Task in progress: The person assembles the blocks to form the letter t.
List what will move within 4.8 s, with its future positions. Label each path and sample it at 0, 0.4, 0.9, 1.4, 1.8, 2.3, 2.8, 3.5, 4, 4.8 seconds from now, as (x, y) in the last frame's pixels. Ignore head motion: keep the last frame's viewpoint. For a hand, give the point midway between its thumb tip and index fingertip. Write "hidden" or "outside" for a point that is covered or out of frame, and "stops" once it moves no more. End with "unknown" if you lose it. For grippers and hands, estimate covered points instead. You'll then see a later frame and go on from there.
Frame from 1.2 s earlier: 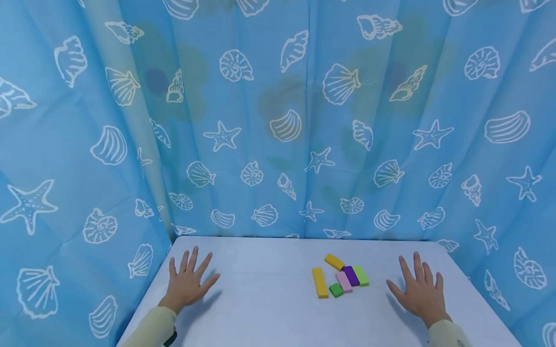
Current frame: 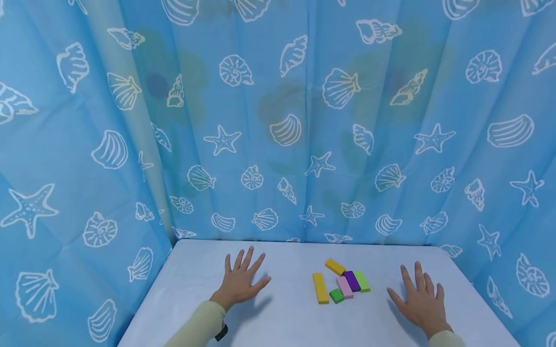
yellow rectangular block: (321, 288) (321, 288) (321, 288) (321, 288) (321, 286) (319, 287) (307, 291) (290, 294) (287, 295) (282, 297)
left hand: (272, 263) (292, 266) (310, 276) (325, 284) (329, 286) (329, 287) (316, 291) (300, 294) (295, 294) (291, 297)
right hand: (394, 276) (392, 275) (391, 276) (386, 277) (384, 278) (385, 278) (382, 275) (369, 268) (365, 266) (356, 261)

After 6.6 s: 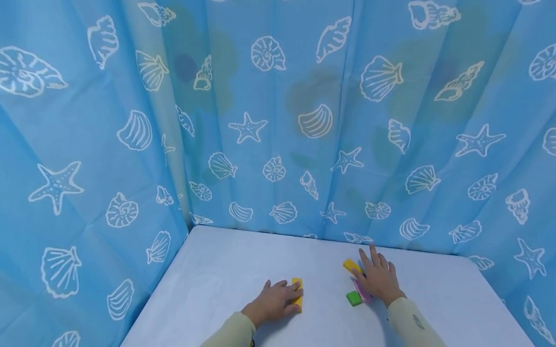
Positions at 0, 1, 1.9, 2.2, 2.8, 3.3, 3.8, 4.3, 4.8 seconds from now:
shorter yellow rectangular block: (353, 267) (353, 267) (351, 267) (346, 267) (333, 267) (324, 268) stops
right hand: (358, 258) (354, 259) (353, 264) (349, 265) (336, 264) (329, 260) stops

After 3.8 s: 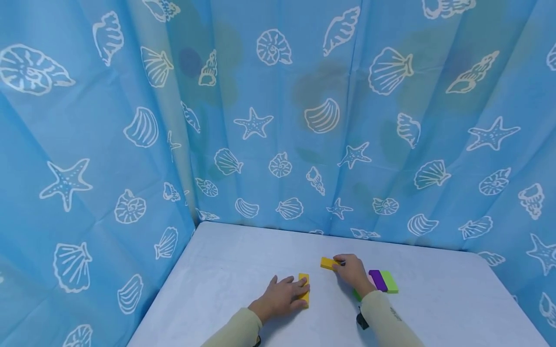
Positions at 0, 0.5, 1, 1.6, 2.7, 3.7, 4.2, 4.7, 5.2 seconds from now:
shorter yellow rectangular block: (330, 264) (330, 265) (329, 265) (324, 265) (306, 265) (299, 268) stops
right hand: (336, 259) (336, 258) (336, 259) (331, 259) (315, 259) (307, 263) stops

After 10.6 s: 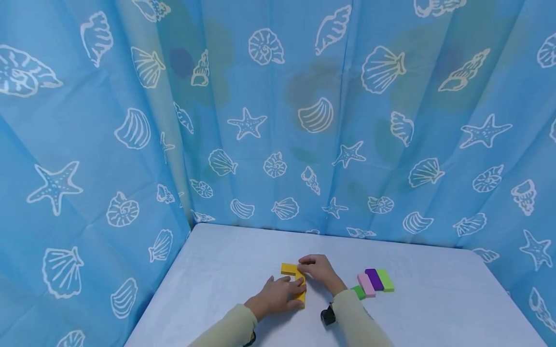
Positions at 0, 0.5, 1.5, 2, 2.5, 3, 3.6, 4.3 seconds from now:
pink rectangular block: (366, 284) (366, 284) (366, 284) (366, 284) (366, 284) (365, 285) (351, 282) (336, 277)
right hand: (302, 261) (306, 260) (345, 258) (363, 265) (367, 275) (365, 279) (355, 278) (342, 272)

